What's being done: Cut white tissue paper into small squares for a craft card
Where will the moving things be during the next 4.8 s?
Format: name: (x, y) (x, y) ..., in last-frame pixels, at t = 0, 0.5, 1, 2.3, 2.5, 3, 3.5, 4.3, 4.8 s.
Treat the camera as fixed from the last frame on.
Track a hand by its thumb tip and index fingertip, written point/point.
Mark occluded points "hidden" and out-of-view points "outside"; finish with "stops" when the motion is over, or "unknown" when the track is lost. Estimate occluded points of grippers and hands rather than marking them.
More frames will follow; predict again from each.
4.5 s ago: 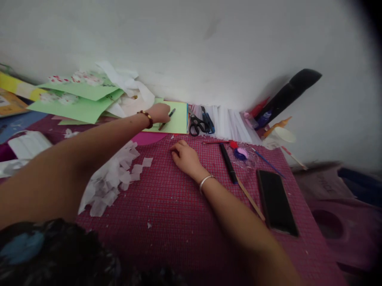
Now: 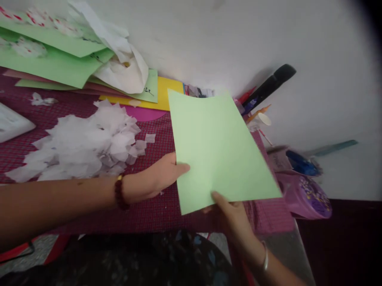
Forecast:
plain light green card sheet: (218, 151) (189, 170) (190, 166) (179, 160) stops
left hand: (192, 170)/(200, 163) (171, 179)/(169, 183) (150, 138)/(156, 137) (183, 239)/(203, 219) (186, 234)/(201, 217) (191, 196)/(198, 177) (191, 198)/(198, 181) (190, 191)/(200, 177) (193, 184)/(201, 169)
right hand: (214, 191)/(213, 189) (220, 190)/(219, 184) (221, 185)/(218, 181) (201, 161)/(198, 142) (177, 160)/(178, 136) (178, 146)/(180, 130) (178, 152)/(176, 135) (173, 131)/(173, 127) (177, 118)/(174, 120)

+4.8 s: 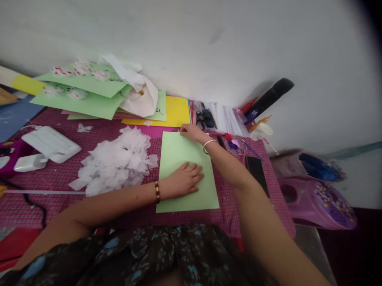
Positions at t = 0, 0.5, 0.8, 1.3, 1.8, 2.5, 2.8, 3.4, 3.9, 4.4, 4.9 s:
left hand: (198, 192)/(204, 178) (203, 202)/(209, 186) (201, 201)/(208, 188) (200, 201)/(206, 188) (200, 201)/(205, 193) (201, 201)/(201, 197) unknown
right hand: (183, 134)/(181, 134) (181, 132)/(178, 131) (169, 127)/(168, 129) (152, 125)/(145, 122) (146, 126)/(143, 127) (93, 124)/(79, 126) (132, 127)/(126, 127) (210, 174)/(205, 174) (209, 172)/(204, 173) (216, 148)/(212, 146) (216, 126)/(215, 124)

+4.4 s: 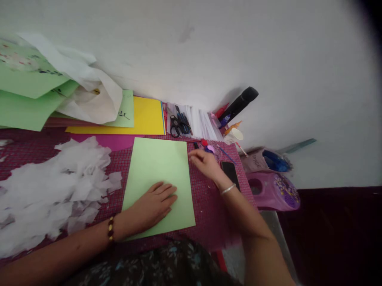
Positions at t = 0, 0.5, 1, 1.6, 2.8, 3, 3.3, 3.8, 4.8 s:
thin black pen with grey ends: (187, 125) (189, 125) (200, 129) (164, 174) (216, 143) (230, 140) (202, 153) (193, 154) (193, 154)
thick black marker with blue tip: (202, 160) (202, 160) (202, 160) (202, 160) (202, 160) (202, 160) (202, 160) (202, 158) (182, 210)
black marker cap: (196, 145) (196, 145) (196, 145) (196, 145) (196, 145) (196, 145) (196, 145) (196, 145) (160, 211)
left hand: (171, 205)/(176, 199) (170, 207)/(177, 199) (169, 207)/(176, 199) (169, 206)/(177, 199) (170, 207)/(176, 199) (170, 206)/(176, 199) (169, 206)/(176, 198) (170, 205)/(175, 198) (165, 219)/(152, 218)
right hand: (192, 157)/(187, 155) (192, 132)/(191, 130) (207, 142)/(209, 147) (184, 180)/(188, 185) (222, 160)/(222, 166) (235, 160)/(234, 166) (211, 164)/(215, 172) (203, 164)/(205, 164) (182, 217)/(186, 215)

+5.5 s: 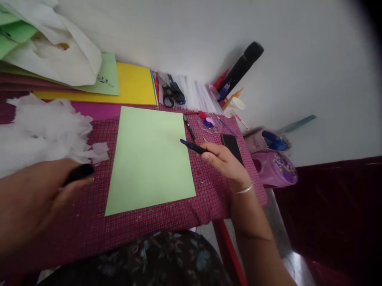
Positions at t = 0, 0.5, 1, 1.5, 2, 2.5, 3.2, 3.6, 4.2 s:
thick black marker with blue tip: (202, 151) (213, 144) (199, 132) (205, 133) (204, 135) (193, 120) (170, 128) (170, 128) (209, 112)
black marker cap: (152, 197) (151, 210) (157, 203) (142, 192) (139, 190) (163, 186) (161, 190) (161, 188) (160, 187)
right hand: (200, 154)/(201, 160) (220, 143)/(212, 142) (196, 130)/(195, 129) (200, 131)/(200, 129) (203, 134)/(201, 132) (192, 113)/(189, 113) (163, 123)/(161, 124) (162, 123)/(161, 124) (202, 105)/(202, 106)

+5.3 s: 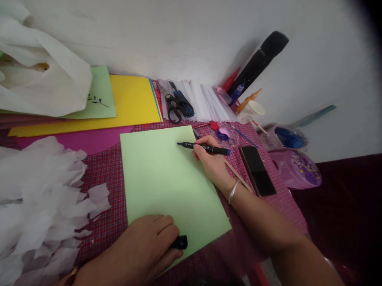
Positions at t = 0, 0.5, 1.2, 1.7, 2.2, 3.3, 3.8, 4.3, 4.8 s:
thick black marker with blue tip: (204, 149) (203, 148) (197, 176) (181, 169) (180, 171) (205, 203) (204, 199) (211, 187) (214, 180)
black marker cap: (180, 242) (180, 243) (182, 242) (183, 241) (184, 241) (183, 241) (189, 261) stops
left hand: (176, 247)/(173, 249) (175, 248)/(172, 251) (181, 251)/(173, 248) (183, 250)/(173, 246) (183, 251)/(174, 246) (183, 247)/(173, 242) (188, 269)/(181, 260) (186, 265)/(178, 262) (184, 265)/(179, 258)
right hand: (194, 146)/(197, 146) (194, 146)/(197, 147) (185, 175)/(188, 173) (171, 173)/(175, 167) (170, 174)/(173, 169) (196, 200)/(190, 198) (193, 198)/(188, 194) (205, 185)/(197, 181) (209, 177)/(202, 175)

